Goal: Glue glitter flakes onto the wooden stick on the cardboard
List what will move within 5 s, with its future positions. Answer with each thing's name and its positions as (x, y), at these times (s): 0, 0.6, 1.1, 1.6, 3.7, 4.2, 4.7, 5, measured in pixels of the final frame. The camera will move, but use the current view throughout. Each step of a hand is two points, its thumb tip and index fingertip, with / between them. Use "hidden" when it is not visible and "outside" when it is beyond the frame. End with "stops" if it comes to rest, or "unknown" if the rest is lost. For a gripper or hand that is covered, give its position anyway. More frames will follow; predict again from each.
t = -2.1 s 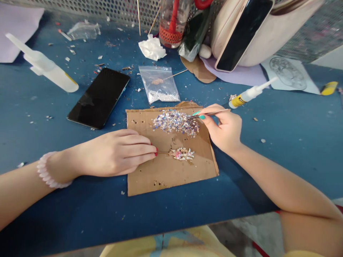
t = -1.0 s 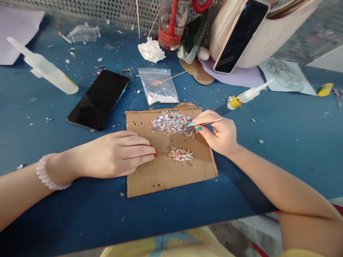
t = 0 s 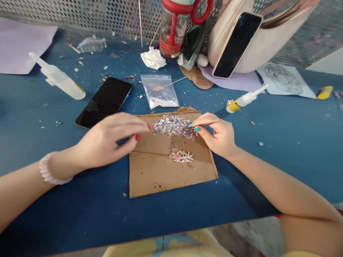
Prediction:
black smartphone: (105, 102) (114, 97) (100, 106) (100, 106) (99, 108) (102, 108) (106, 109) (106, 108)
left hand: (135, 136)/(148, 129) (126, 102)/(115, 73) (141, 131)/(143, 125) (147, 159)/(138, 164) (92, 99)/(74, 117) unknown

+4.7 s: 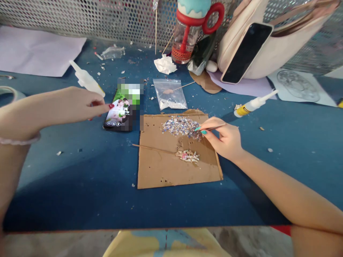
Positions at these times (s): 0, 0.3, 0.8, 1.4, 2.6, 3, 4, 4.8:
left hand: (112, 109)/(96, 111) (106, 96)/(114, 86) (108, 96)/(117, 93) (115, 107)/(110, 92) unknown

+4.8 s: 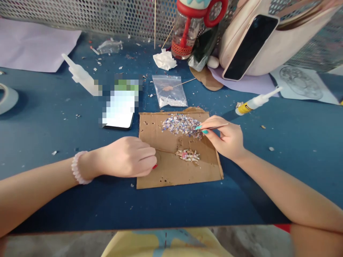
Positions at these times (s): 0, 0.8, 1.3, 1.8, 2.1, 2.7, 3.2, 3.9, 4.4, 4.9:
left hand: (153, 162)/(143, 167) (148, 160)/(138, 162) (100, 122)/(114, 111) (107, 119)/(117, 105) (110, 111)/(115, 93) (110, 100)/(117, 88) (106, 110)/(122, 97) (112, 135)/(121, 121) (128, 155)/(140, 150) (128, 155)/(141, 151)

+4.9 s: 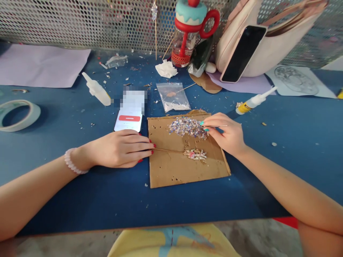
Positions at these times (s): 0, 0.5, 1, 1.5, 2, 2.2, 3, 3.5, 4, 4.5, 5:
metal tweezers: (212, 126) (210, 124) (208, 129) (208, 130) (207, 129) (207, 128) (208, 126) (204, 128) (207, 127) (197, 120) (198, 122)
left hand: (140, 158)/(151, 153) (139, 156)/(152, 152) (138, 155)/(152, 151) (138, 155)/(152, 151) (137, 155)/(153, 151) (137, 154)/(153, 151) (137, 154)/(152, 150) (138, 154)/(151, 150) (138, 153)/(150, 149) (137, 152)/(149, 150) (136, 150)/(148, 149)
right hand: (205, 127)/(201, 127) (203, 125)/(199, 124) (204, 129)/(200, 130) (203, 129)/(198, 131) (202, 128)/(196, 131) (202, 127)/(197, 131) (201, 127)/(197, 128) (198, 129)/(193, 131) (199, 128)/(196, 132) (192, 120)/(189, 123) (194, 122)/(190, 126)

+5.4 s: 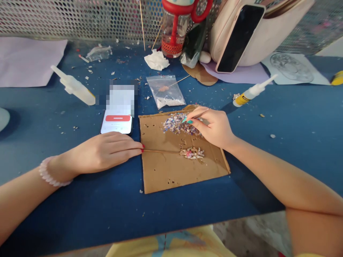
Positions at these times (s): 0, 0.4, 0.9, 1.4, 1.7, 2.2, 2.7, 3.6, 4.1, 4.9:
metal tweezers: (194, 118) (196, 119) (196, 121) (197, 121) (195, 118) (195, 119) (195, 118) (221, 148) (213, 152) (212, 151)
right hand: (190, 119)/(186, 123) (191, 120)/(188, 124) (190, 123)/(187, 128) (190, 122)/(187, 127) (190, 120)/(186, 123) (189, 120)/(186, 124) (188, 119)/(185, 122) (207, 148)/(204, 152) (201, 151)/(200, 157) (201, 151)/(198, 155)

